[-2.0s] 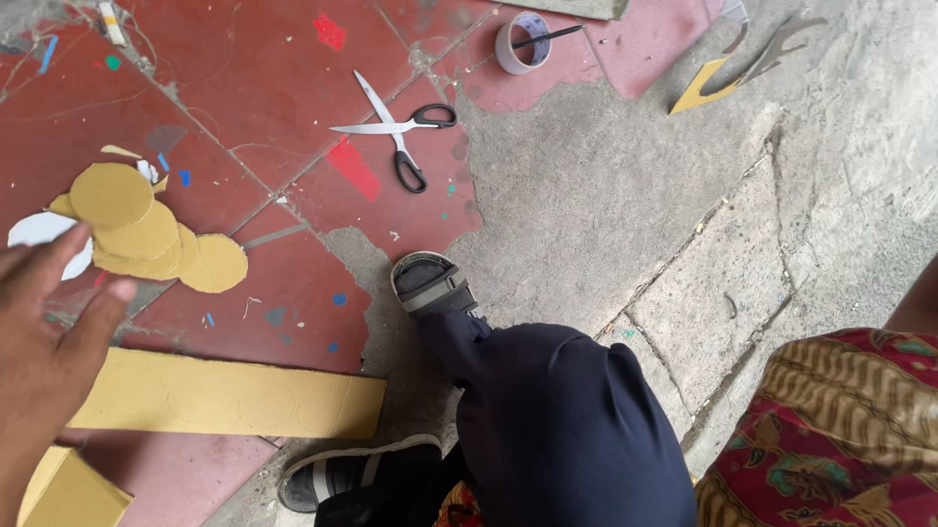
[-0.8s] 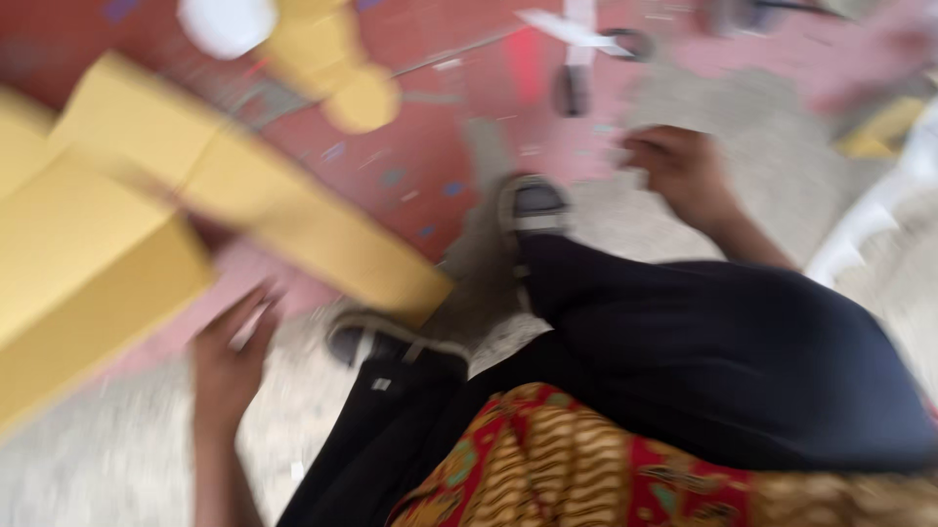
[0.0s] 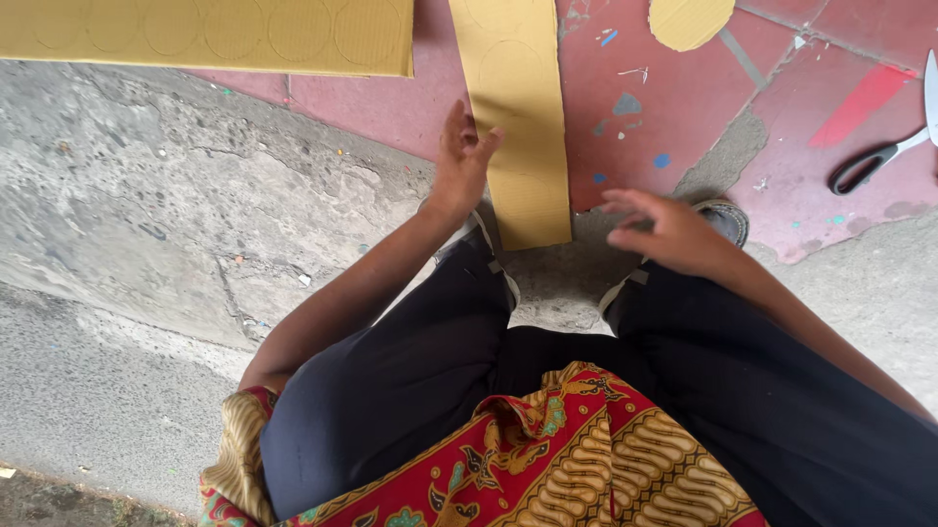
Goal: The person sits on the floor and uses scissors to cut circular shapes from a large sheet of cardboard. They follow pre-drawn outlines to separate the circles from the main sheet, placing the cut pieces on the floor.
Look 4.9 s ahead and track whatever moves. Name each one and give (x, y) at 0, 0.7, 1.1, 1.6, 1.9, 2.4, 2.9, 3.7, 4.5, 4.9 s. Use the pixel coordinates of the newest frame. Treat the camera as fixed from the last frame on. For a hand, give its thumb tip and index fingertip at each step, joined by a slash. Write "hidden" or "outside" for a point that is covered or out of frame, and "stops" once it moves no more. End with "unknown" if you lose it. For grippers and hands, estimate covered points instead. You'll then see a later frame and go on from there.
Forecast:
long yellow cardboard strip: (516, 102) (562, 121) (639, 101) (786, 176) (876, 221) outside (870, 33) outside (840, 81) outside
left hand: (501, 125)/(457, 96) (537, 136)/(517, 108) (587, 137)/(565, 17) (794, 89)/outside unknown
right hand: (615, 236)/(610, 190) (585, 165)/(592, 129) (639, 120)/(628, 119) (765, 71)/(752, 69) (796, 91)/(784, 89) (822, 102)/(811, 89) (923, 130)/outside outside (814, 126)/(837, 80) (815, 117)/(836, 82)

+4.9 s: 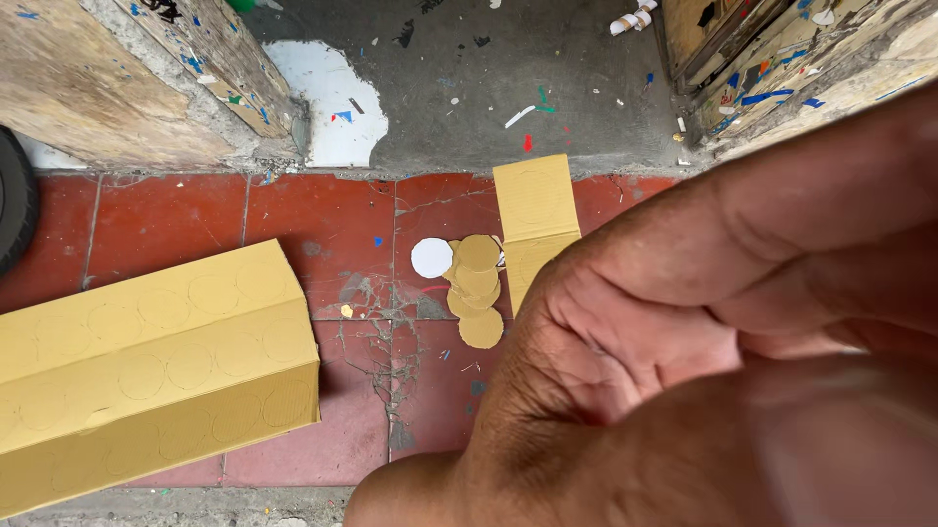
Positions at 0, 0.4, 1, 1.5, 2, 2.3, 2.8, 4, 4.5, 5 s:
long yellow cardboard strip: (536, 227) (536, 231) (580, 378) (578, 296) (522, 343) (547, 353) (538, 345) (551, 370) (463, 305) (543, 322)
black-handled scissors: (650, 337) (650, 337) (650, 337) (650, 337) (650, 337) (650, 337) (667, 333) (746, 300) (696, 291) (636, 310)
left hand: (692, 331)/(776, 288) (778, 229)/(816, 217) (577, 280)/(640, 248) (575, 338)/(532, 283) (504, 299)/(498, 286) (522, 304)/(516, 286) (518, 311)/(516, 293) (496, 400)/(460, 378) (622, 424)/(565, 437) (532, 314)/(534, 312)
right hand: (583, 367)/(580, 346) (587, 379)/(583, 363) (582, 367)/(576, 356) (601, 364)/(607, 322) (662, 364)/(685, 340) (652, 371)/(664, 357) (675, 365)/(687, 355) (730, 309)/(729, 285) (690, 302)/(700, 299) (620, 348)/(637, 329)

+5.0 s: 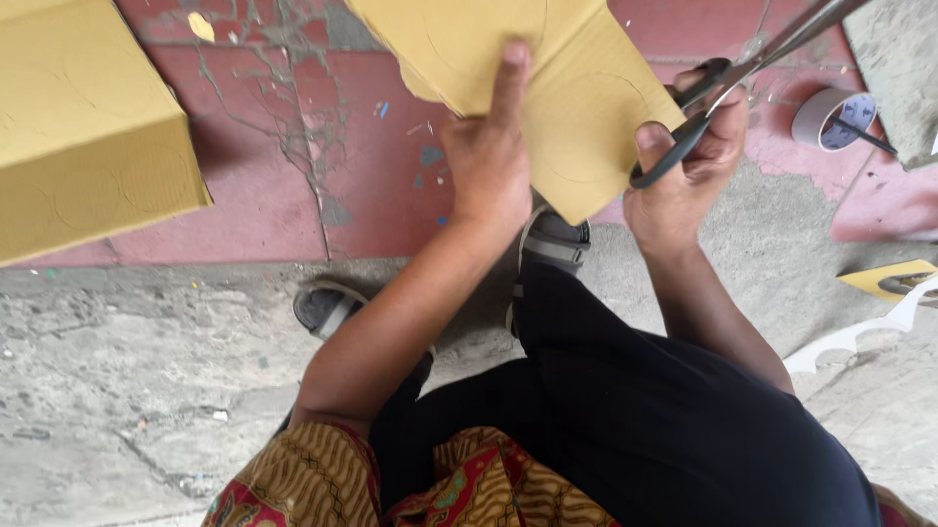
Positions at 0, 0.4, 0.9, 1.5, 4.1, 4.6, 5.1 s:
long yellow cardboard strip: (535, 73) (485, 62) (500, 80) (520, 85) (550, 130) (579, 108) (610, 86)
black-handled scissors: (737, 76) (622, 183) (584, 172) (597, 165) (558, 195) (558, 204) (621, 161)
left hand: (519, 58)/(520, 51) (397, 12)/(406, 4) (417, 35)/(430, 32) (449, 34)/(456, 37) (515, 72)/(509, 82) unknown
right hand: (650, 129)/(685, 97) (603, 244)/(598, 226) (574, 255)/(576, 219) (571, 238)/(576, 223) (567, 265)/(571, 238) (575, 273)/(577, 243) (617, 228)/(585, 214)

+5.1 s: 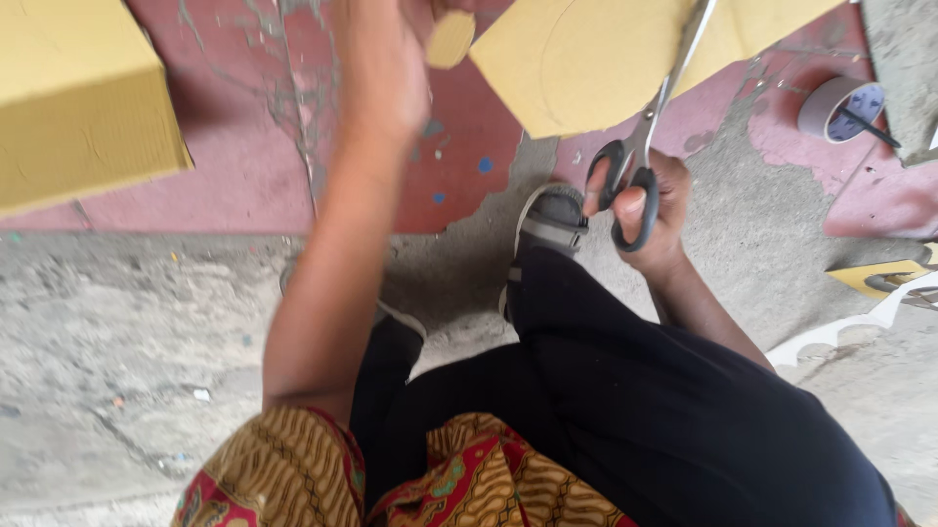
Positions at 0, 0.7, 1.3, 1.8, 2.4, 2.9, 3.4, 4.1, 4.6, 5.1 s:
long yellow cardboard strip: (630, 51) (701, 16) (723, 24) (732, 45) (731, 53) (730, 53) (712, 57) (711, 83) (683, 89) (670, 85)
black-handled scissors: (649, 124) (634, 116) (638, 107) (646, 106) (640, 97) (632, 88) (645, 98) (638, 112) (643, 135) (638, 144)
left hand: outside (614, 59)/(594, 47) (621, 61)/(605, 37) (620, 70)/(606, 55) (609, 29)/(595, 19) (606, 18)/(594, 10) (615, 61)/(595, 21) (628, 45)/(612, 20) (642, 72)/(630, 39) (632, 97)/(611, 11)
right hand: (629, 205)/(593, 191) (619, 215)/(589, 194) (612, 200)/(588, 187) (635, 200)/(606, 191) (690, 178)/(606, 195) (639, 182)/(611, 190) (650, 187)/(608, 168) (611, 193)/(606, 179) (616, 223)/(604, 190) (609, 232)/(607, 193)

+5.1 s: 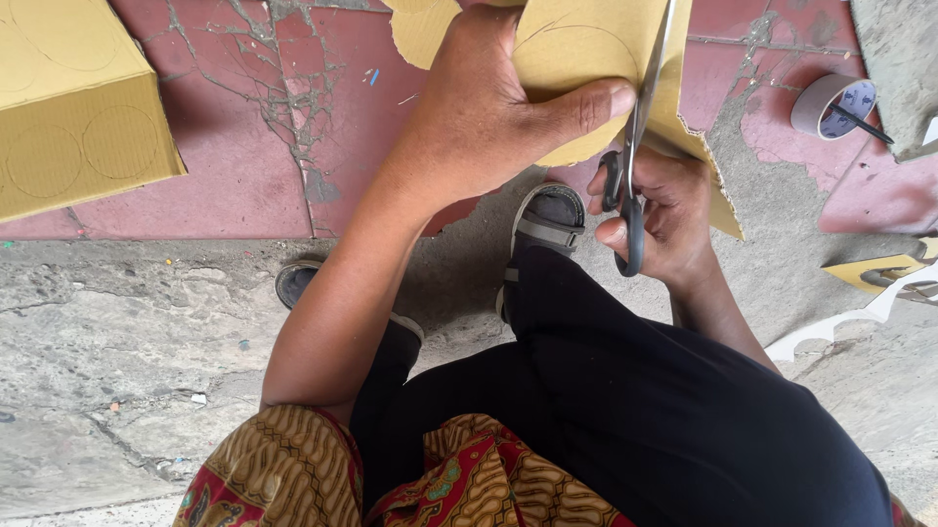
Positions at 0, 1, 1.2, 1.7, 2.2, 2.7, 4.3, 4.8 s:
long yellow cardboard strip: (660, 88) (713, 17) (714, 22) outside outside (802, 35) (604, 66) (604, 66)
black-handled scissors: (630, 146) (658, 126) (653, 135) (678, 137) (700, 131) (699, 126) (661, 114) (676, 95)
left hand: (621, 101)/(600, 15) (644, 66)/(639, 45) (635, 78)/(629, 53) (656, 24)/outside (693, 76)/(682, 61) (689, 99)/(678, 62) (593, 109)/(579, 54) unknown
right hand: (602, 235)/(600, 195) (625, 225)/(619, 196) (637, 238)/(614, 206) (693, 274)/(644, 228) (644, 261)/(651, 200) (656, 267)/(649, 185) (654, 211)/(660, 203) (652, 153)/(632, 161)

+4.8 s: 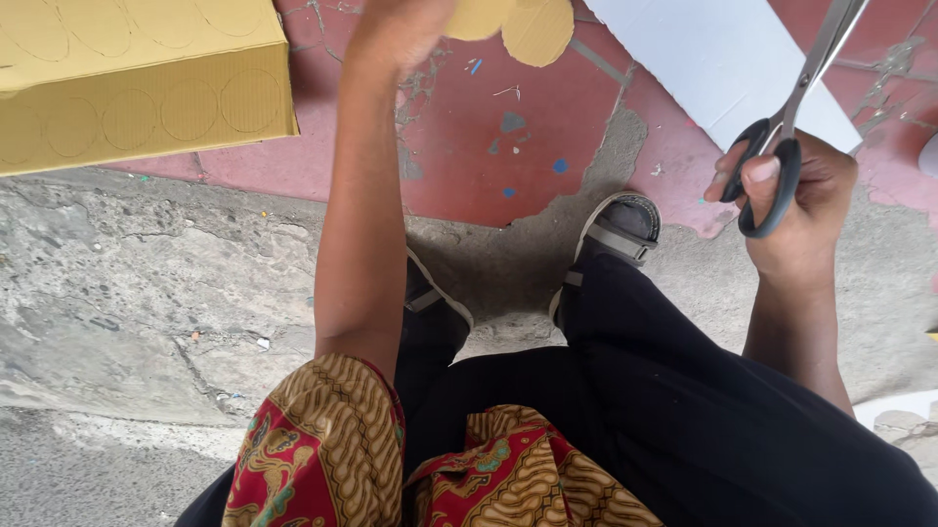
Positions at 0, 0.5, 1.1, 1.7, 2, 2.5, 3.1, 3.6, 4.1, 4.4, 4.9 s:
long yellow cardboard strip: (718, 66) (718, 66) (773, 34) hidden hidden hidden outside outside outside outside outside
black-handled scissors: (788, 114) (744, 56) (713, 42) (859, 169) outside (724, 127) (844, 70) (699, 180) (683, 144) (678, 138) (708, 142)
right hand: (753, 170)/(725, 178) (689, 119)/(815, 13) (689, 96)/outside (853, 131)/(859, 54) (925, 109)/outside (742, 138)/(838, 61) (776, 102)/(872, 50) (674, 241)/(675, 237) (655, 207)/(653, 206) (636, 199)/(655, 200) (657, 200)/(669, 206)

